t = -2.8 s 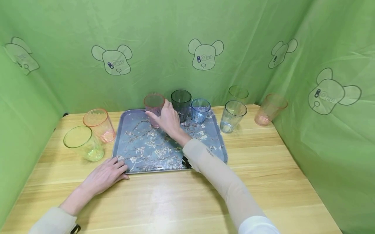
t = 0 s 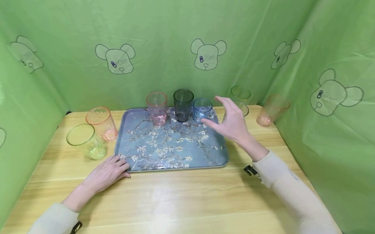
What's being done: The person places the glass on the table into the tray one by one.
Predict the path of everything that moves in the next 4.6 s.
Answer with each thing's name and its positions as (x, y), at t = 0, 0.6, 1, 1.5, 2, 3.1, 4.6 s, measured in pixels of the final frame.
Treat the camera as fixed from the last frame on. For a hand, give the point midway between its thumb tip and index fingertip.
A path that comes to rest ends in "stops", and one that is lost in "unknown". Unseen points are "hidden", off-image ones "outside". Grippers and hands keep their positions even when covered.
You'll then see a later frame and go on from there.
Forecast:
tall light blue transparent glass: (238, 111) (238, 111) (238, 111) (238, 111) (238, 111) (234, 117) (233, 117)
right hand: (217, 107) (235, 110) (246, 113) (251, 115) (249, 116) (243, 114) (242, 115)

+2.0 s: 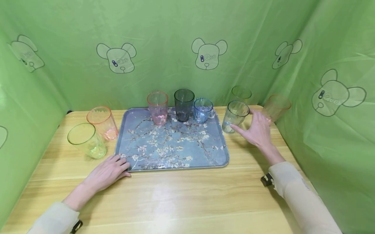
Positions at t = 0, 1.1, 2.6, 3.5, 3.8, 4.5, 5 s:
tall light blue transparent glass: (235, 116) (235, 117) (234, 117) (234, 116) (231, 115) (221, 117) (213, 119)
right hand: (250, 116) (244, 115) (243, 115) (243, 116) (240, 117) (230, 120) (221, 120)

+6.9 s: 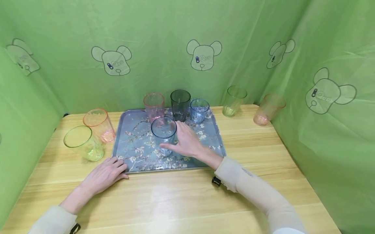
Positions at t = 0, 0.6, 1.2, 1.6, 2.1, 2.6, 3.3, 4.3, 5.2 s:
tall light blue transparent glass: (165, 135) (158, 136) (156, 136) stops
right hand: (176, 135) (170, 134) (167, 134) (167, 134) (168, 134) (177, 132) (197, 127) (231, 114) (245, 104)

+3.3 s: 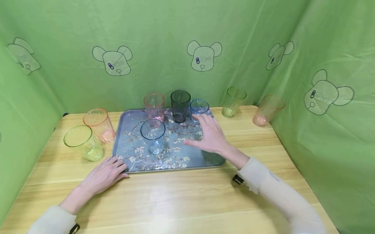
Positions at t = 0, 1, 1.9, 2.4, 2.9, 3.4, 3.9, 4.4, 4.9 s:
right hand: (197, 127) (231, 114) (245, 104) (246, 101) stops

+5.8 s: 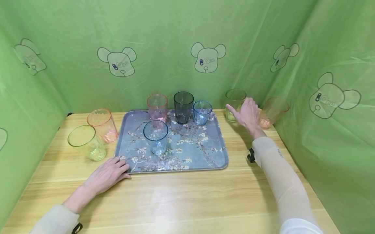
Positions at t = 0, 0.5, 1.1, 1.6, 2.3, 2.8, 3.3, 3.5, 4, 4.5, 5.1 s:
green transparent glass: (234, 105) (234, 105) (234, 105) (235, 104) (233, 106) (228, 110) (221, 115) (218, 117) (214, 121) (208, 125) (200, 128)
right hand: (245, 103) (245, 103) (245, 105) (246, 106) (244, 108) (239, 111) (231, 116) (229, 118) (224, 120) (218, 122) (210, 127)

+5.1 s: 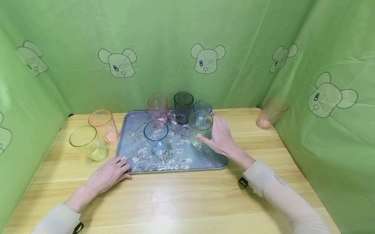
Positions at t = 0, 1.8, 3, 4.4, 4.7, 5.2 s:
green transparent glass: (200, 128) (187, 134) stops
right hand: (210, 127) (198, 132) (201, 132) (243, 120) (253, 117) (266, 118)

